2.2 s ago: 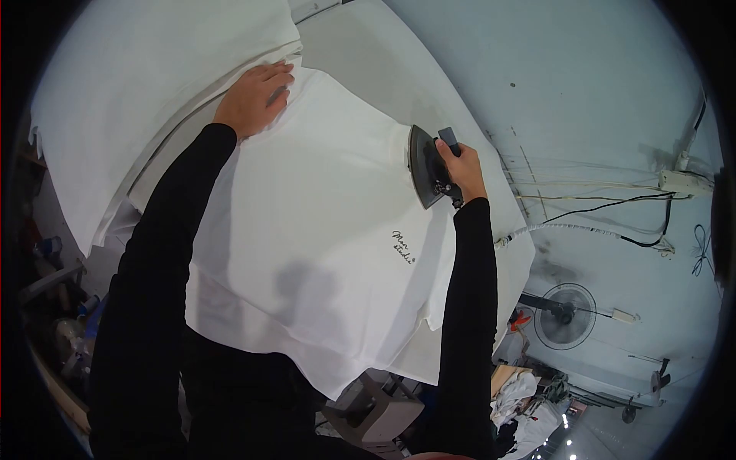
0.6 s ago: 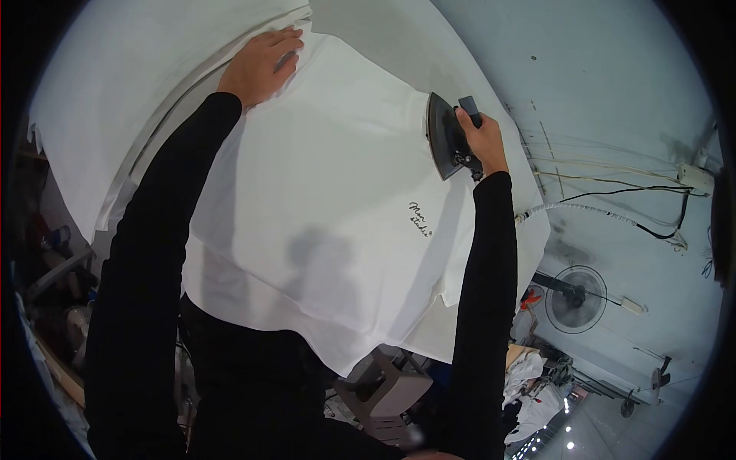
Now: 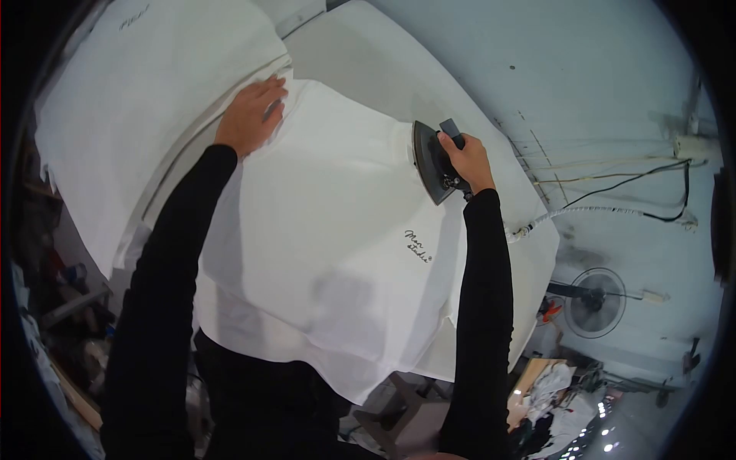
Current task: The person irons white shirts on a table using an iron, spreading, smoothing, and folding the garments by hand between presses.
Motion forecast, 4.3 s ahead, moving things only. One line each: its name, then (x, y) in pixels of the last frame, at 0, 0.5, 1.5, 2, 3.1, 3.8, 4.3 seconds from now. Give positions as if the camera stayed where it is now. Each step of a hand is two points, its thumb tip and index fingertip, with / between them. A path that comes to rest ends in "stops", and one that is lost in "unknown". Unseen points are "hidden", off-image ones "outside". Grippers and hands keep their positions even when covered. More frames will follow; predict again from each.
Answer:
dark steam iron: (436, 161) (456, 168) (437, 174) stops
right hand: (438, 134)/(449, 148) (463, 136)/(471, 152) (443, 140)/(452, 156) stops

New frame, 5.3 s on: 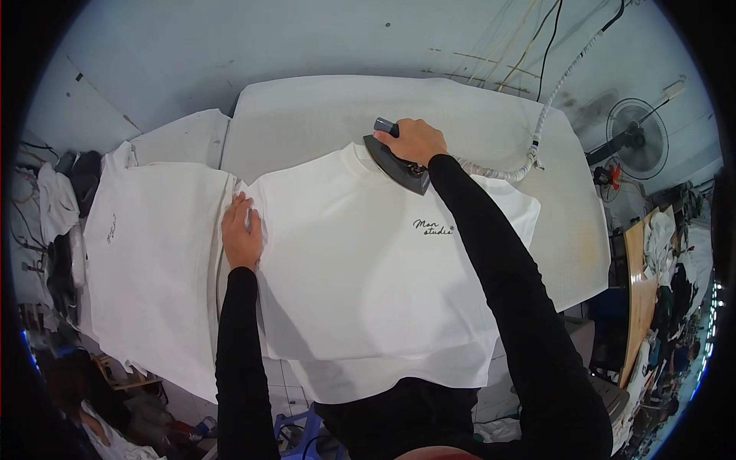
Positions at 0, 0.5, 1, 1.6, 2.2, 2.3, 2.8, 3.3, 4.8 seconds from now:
dark steam iron: (398, 161) (404, 151) (432, 153) (400, 159) stops
right hand: (375, 134)/(401, 139) (386, 122)/(409, 126) (419, 126)/(440, 139) (379, 133)/(407, 142) (374, 133)/(401, 137) stops

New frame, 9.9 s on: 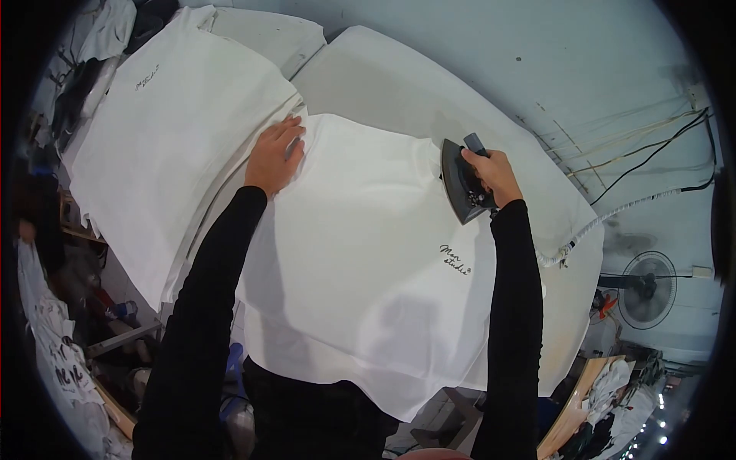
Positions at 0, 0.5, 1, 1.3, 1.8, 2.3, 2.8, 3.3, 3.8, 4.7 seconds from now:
dark steam iron: (465, 181) (483, 185) (524, 203) (532, 205) (535, 214) (502, 239) (382, 167) (346, 158) (298, 161) (396, 177)
right hand: (464, 151)/(473, 168) (485, 154)/(491, 174) (538, 168)/(540, 188) (544, 174)/(546, 193) (550, 187)/(551, 204) (509, 211)/(517, 224) (367, 133)/(398, 151) (331, 128)/(367, 141) (285, 136)/(321, 146) (393, 139)/(423, 158)

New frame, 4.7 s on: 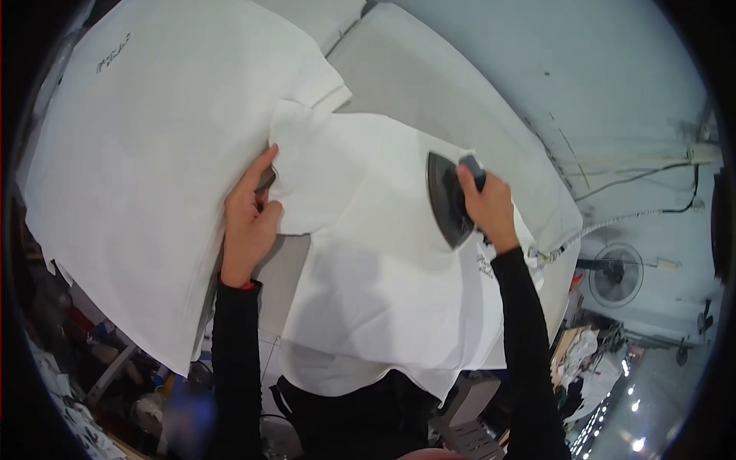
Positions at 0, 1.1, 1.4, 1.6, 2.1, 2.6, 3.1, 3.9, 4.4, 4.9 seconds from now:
dark steam iron: (453, 198) (470, 306) (440, 271) (477, 239) (493, 237) (514, 231) (536, 290) (545, 311) stops
white T-shirt with black script logo: (397, 253) (414, 264) (403, 261) (404, 261) (404, 256) (404, 262) (408, 265) (428, 276) (415, 274) (416, 272)
left hand: (272, 206)/(274, 147) (395, 151)/(392, 128) (407, 134)/(385, 127) (405, 127)/(379, 121) (404, 127)/(384, 119) (397, 124)/(380, 116) (396, 120)/(378, 112) (315, 346)/(293, 324) (288, 371)/(283, 369) (297, 377)/(297, 373)
right hand: (460, 161)/(476, 178) (463, 310)/(474, 311) (432, 280)/(449, 278) (473, 232)/(481, 238) (494, 234)/(503, 233) (522, 213)/(521, 226) (555, 270)/(550, 283) (559, 299)/(562, 299) (545, 351)/(542, 354) (472, 380)/(470, 376)

